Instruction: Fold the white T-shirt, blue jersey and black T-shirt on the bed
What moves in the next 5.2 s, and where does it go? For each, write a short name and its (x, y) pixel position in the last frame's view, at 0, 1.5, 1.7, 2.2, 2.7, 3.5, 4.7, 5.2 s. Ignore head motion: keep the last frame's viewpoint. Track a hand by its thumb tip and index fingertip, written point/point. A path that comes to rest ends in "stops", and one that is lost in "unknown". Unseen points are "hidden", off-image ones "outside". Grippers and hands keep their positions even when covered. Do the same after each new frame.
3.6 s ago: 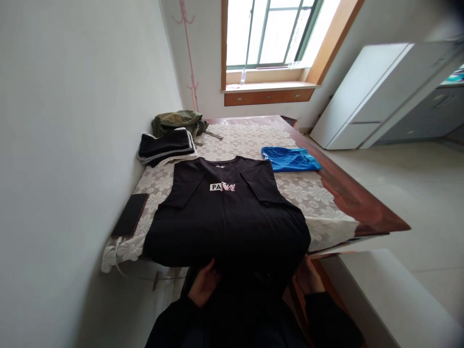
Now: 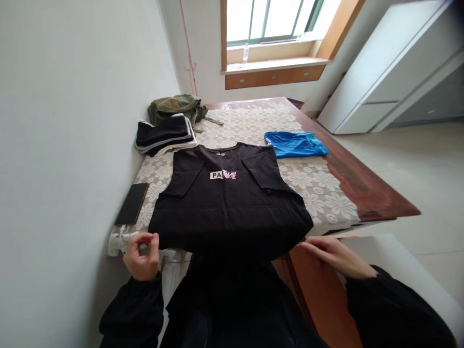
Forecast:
black T-shirt with chest print: (228, 209) (225, 202) (226, 201) (228, 198) (228, 198) (228, 199) (225, 198) (221, 198)
left hand: (154, 234)/(150, 235) (190, 193)/(191, 187) (219, 183)/(223, 181) (276, 150)/(268, 152) (274, 146)/(269, 149) (275, 143)/(271, 147) (257, 165)/(257, 157) (254, 163)/(259, 158)
right hand: (299, 244)/(304, 252) (292, 186)/(288, 183) (292, 186)/(288, 185) (294, 187)/(290, 187) (299, 187)/(295, 191) (300, 189)/(293, 189) (272, 148)/(271, 145) (284, 154)/(281, 153)

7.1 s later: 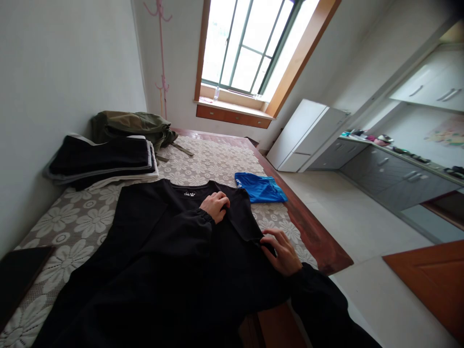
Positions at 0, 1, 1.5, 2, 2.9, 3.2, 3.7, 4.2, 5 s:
left hand: (223, 211)/(229, 209) (219, 207)/(224, 204) (224, 219)/(230, 215) (260, 255)/(251, 248) (261, 252)/(253, 253) (257, 254)/(254, 255) (261, 247)/(250, 256) (259, 257)/(251, 249) (256, 254)/(252, 248)

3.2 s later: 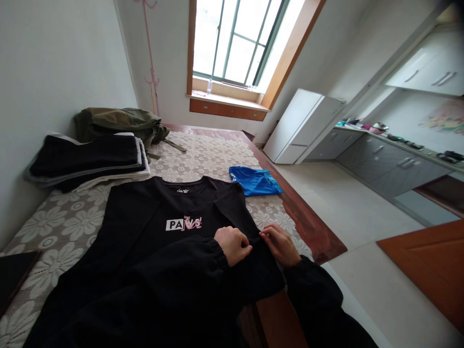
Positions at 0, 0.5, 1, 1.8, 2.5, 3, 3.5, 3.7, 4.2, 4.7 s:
left hand: (251, 247)/(248, 248) (254, 240)/(245, 249) (253, 249)/(246, 242) (250, 247)/(246, 241) (251, 249)/(247, 241) (250, 248)/(245, 242) (251, 253)/(249, 247) (253, 253)/(249, 248) (254, 255)/(254, 249) (255, 259)/(261, 244)

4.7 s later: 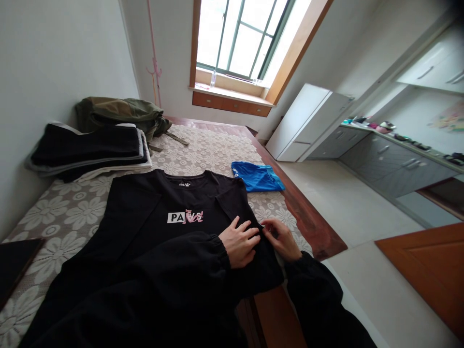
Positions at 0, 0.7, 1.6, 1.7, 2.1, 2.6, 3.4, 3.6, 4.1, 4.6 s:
left hand: (256, 255)/(262, 240) (254, 245)/(253, 241) (249, 248)/(258, 238) (247, 244)/(256, 238) (244, 235)/(250, 236) (245, 242)/(253, 240) (247, 236)/(250, 235) (249, 241)/(252, 240) (248, 241)/(251, 240) (246, 251)/(250, 245)

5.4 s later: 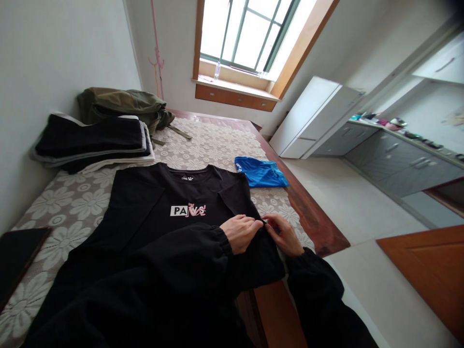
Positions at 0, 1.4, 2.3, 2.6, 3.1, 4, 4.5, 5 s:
left hand: (252, 239)/(261, 231) (228, 191)/(224, 192) (246, 215)/(239, 203) (236, 199)/(228, 186) (226, 195)/(232, 191) (229, 199)/(230, 186) (227, 200)/(233, 192) (226, 196)/(234, 192)
right hand: (267, 226)/(262, 220) (253, 192)/(252, 184) (260, 188)/(253, 185) (253, 191)/(245, 187) (233, 200)/(230, 188) (240, 176)/(239, 173) (239, 178)/(238, 172) (238, 176)/(242, 177)

